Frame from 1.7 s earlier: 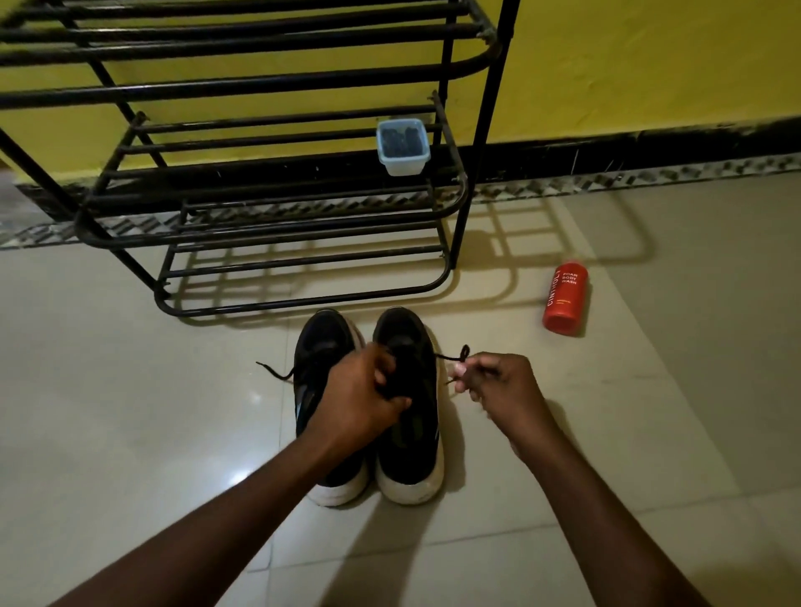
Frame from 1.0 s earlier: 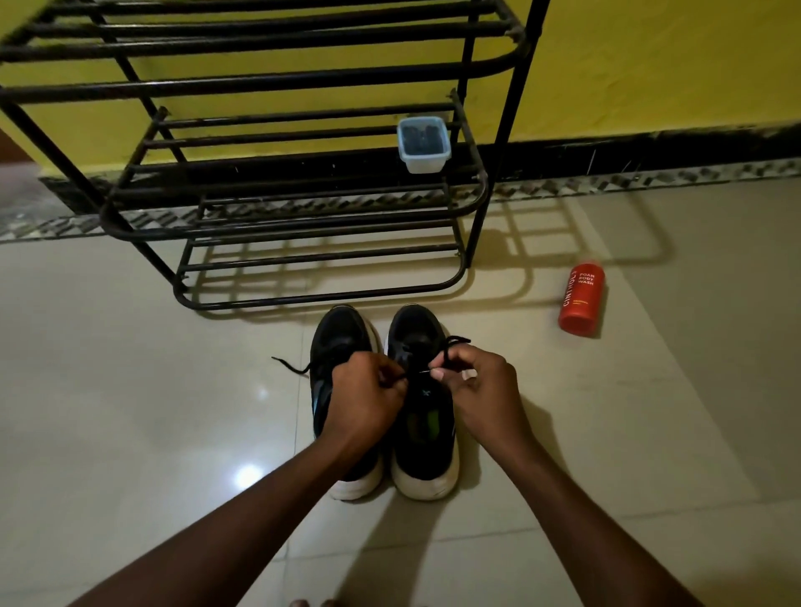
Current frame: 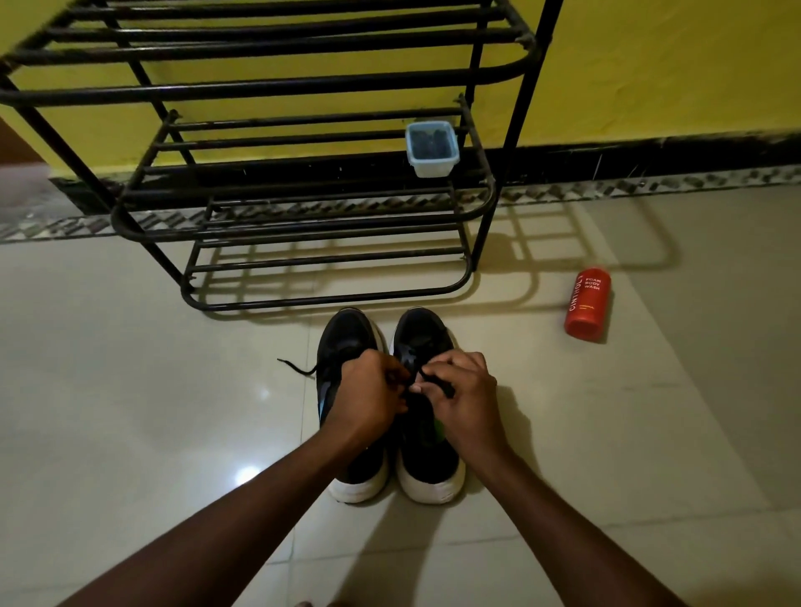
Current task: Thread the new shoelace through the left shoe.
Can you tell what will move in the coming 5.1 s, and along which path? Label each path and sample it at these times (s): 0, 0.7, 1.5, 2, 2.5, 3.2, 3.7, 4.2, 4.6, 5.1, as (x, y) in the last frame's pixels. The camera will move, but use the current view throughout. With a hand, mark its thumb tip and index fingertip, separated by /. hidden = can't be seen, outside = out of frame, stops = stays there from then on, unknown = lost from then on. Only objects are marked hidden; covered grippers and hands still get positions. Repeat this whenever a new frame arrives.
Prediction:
black shoelace: (422, 375) (415, 367) (429, 378) (416, 326) (392, 321) (434, 381) (444, 379) stops
left hand: (396, 388)/(408, 379) (363, 311)/(369, 314) (398, 376)/(404, 359) (401, 317)/(413, 311) (332, 341)/(337, 335) (419, 380)/(414, 376) (436, 381)/(435, 378) (436, 378)/(440, 376) (433, 372)/(433, 391) (435, 373)/(434, 387)
right hand: (414, 382)/(417, 373) (433, 399)/(451, 374) (442, 397)/(450, 374) (409, 366)/(421, 321) (431, 313)/(432, 303) (445, 387)/(453, 373) (449, 387)/(467, 373) stops

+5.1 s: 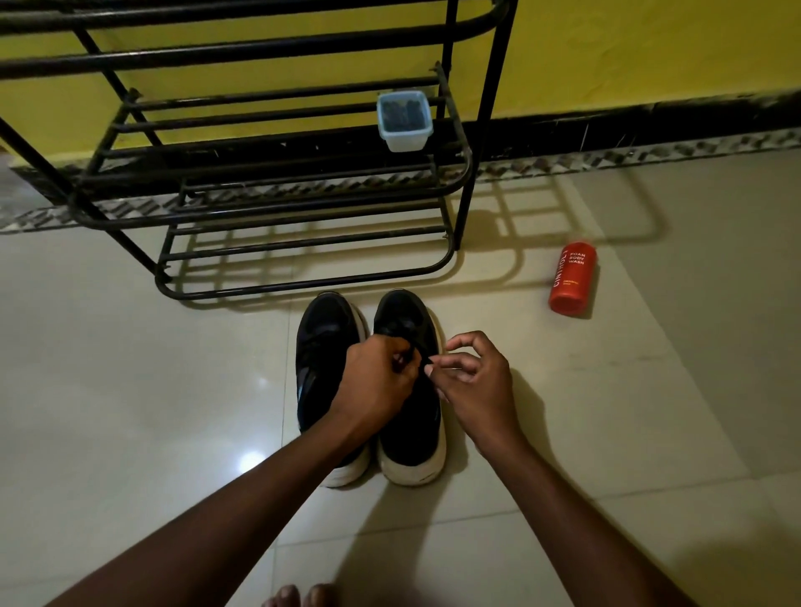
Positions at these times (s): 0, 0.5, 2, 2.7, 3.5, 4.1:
black shoelace: (422, 359) (429, 351) (424, 325) (432, 297) (410, 279) (404, 278)
left hand: (414, 354)/(413, 369) (408, 374)/(396, 351) (342, 345)/(391, 295) (387, 270)/(393, 272) (374, 234)/(374, 231) (373, 236)/(370, 240)
right hand: (427, 368)/(446, 352) (450, 342)/(465, 334) (445, 273)/(440, 270) (433, 255)/(470, 199) (409, 233)/(410, 227) (400, 242)/(402, 230)

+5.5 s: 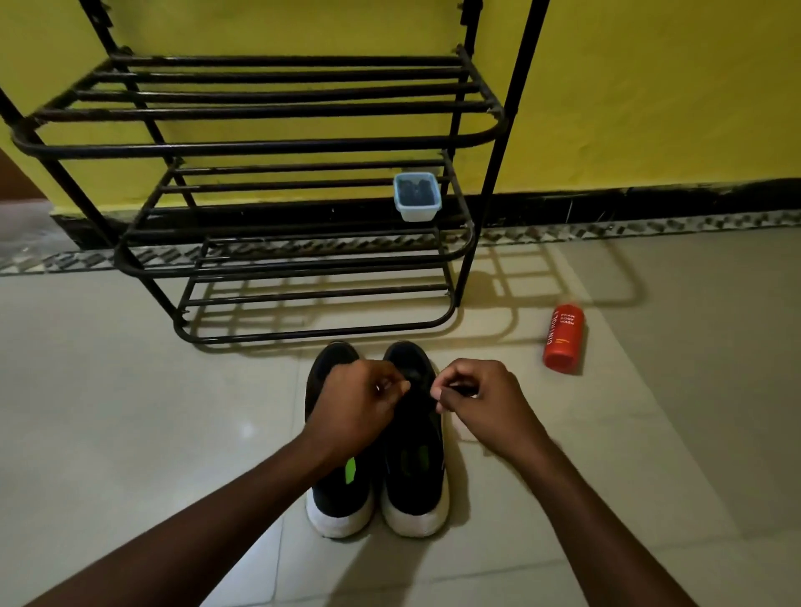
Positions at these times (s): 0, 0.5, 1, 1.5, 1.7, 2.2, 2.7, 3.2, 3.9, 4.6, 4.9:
black shoelace: (421, 392) (429, 389) (387, 396) (424, 382) (441, 389) (427, 375) (429, 383) (425, 391) (423, 418) stops
left hand: (406, 381)/(409, 386) (400, 358)/(401, 360) (372, 359)/(365, 367) (405, 341)/(401, 356) (417, 341)/(419, 355) (425, 389)/(412, 396) (422, 390)/(405, 387) (405, 385)/(398, 384) (347, 408)/(341, 415) (348, 406)/(341, 413) (374, 385)/(363, 411)
right hand: (435, 390)/(433, 394) (456, 378)/(453, 379) (406, 436)/(397, 423) (435, 374)/(438, 388) (447, 376)/(442, 375) (446, 364)/(443, 366) (449, 373)/(438, 371) (475, 386)/(460, 389) (492, 412)/(511, 424) (493, 413)/(511, 425) (477, 448)/(486, 456)

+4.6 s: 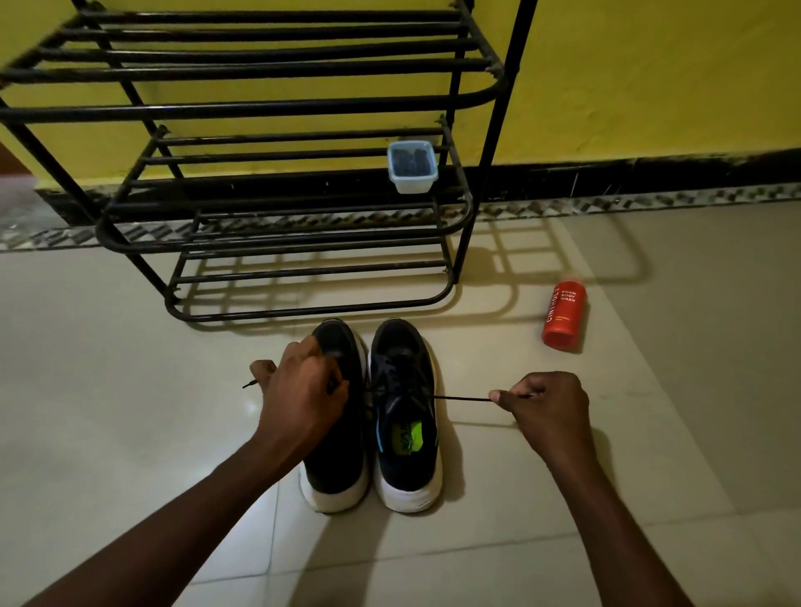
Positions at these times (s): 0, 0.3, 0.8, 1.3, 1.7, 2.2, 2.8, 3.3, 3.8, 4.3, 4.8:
black shoelace: (418, 397) (418, 400) (422, 372) (412, 372) (408, 371) (398, 382) (397, 371) (390, 367) (392, 369) (396, 396) (397, 399)
left hand: (341, 385)/(333, 392) (366, 363)/(354, 389) (397, 368)/(408, 360) (403, 379)/(399, 345) (386, 365)/(394, 363) (395, 347)/(390, 354) (411, 354)/(409, 370) (403, 381)/(394, 367) (387, 370)/(390, 359) (332, 391)/(353, 374) (326, 404)/(347, 382)
right hand: (488, 392)/(506, 404) (471, 427)/(479, 435) (435, 360)/(432, 356) (423, 375)/(405, 365) (428, 367)/(417, 370) (417, 387)/(404, 384) (423, 362)/(412, 355) (411, 369)/(403, 359) (418, 369)/(416, 361) (460, 398)/(461, 387) (465, 402)/(467, 400)

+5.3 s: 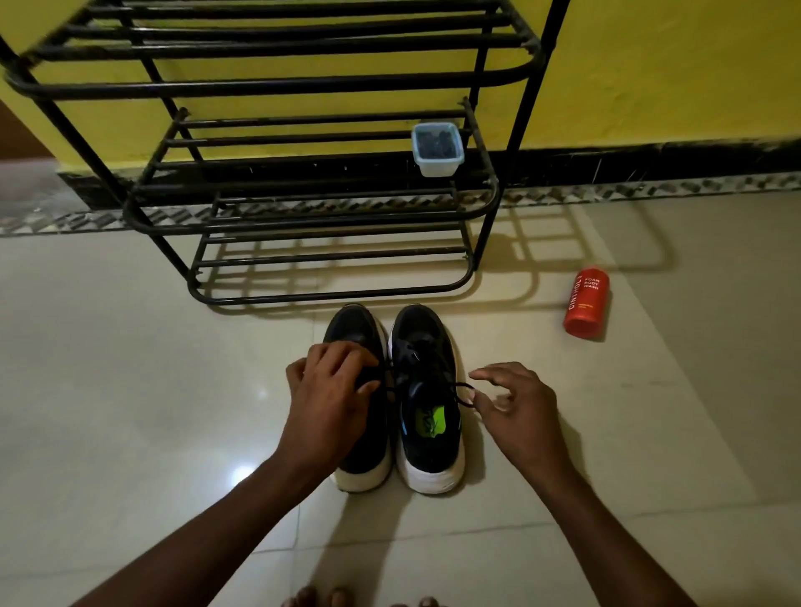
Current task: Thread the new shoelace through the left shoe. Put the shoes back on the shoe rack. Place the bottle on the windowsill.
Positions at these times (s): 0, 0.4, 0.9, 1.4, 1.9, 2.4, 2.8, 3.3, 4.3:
black sneaker with white sole: (359, 400) (353, 399) (323, 400) (247, 289) (232, 80) (265, 30) (267, 23) (269, 5) (268, 27)
black sneaker with white sole: (427, 399) (424, 399) (413, 402) (449, 297) (398, 54) (365, 14) (368, 8) stops
left hand: (373, 386)/(373, 371) (351, 480)/(352, 453) (296, 463)/(323, 431) (156, 374)/(217, 269) (140, 47)/outside outside outside outside (582, 260)/(581, 243)
right hand: (472, 394)/(467, 378) (419, 482)/(425, 448) (420, 466)/(421, 433) (434, 423)/(419, 293) (334, 26)/outside outside outside outside (616, 265)/(617, 250)

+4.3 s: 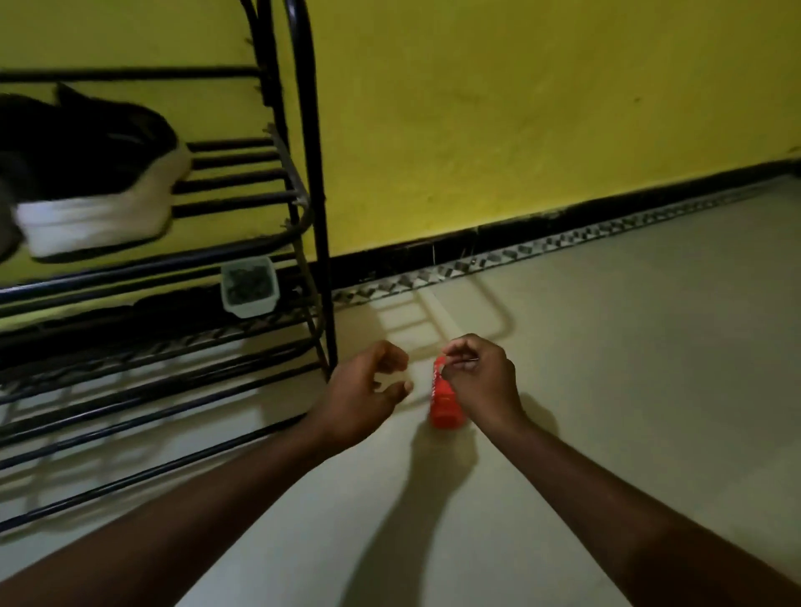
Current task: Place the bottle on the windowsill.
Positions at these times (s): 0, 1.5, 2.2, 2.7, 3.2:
red pump bottle: (447, 389) outside outside outside outside

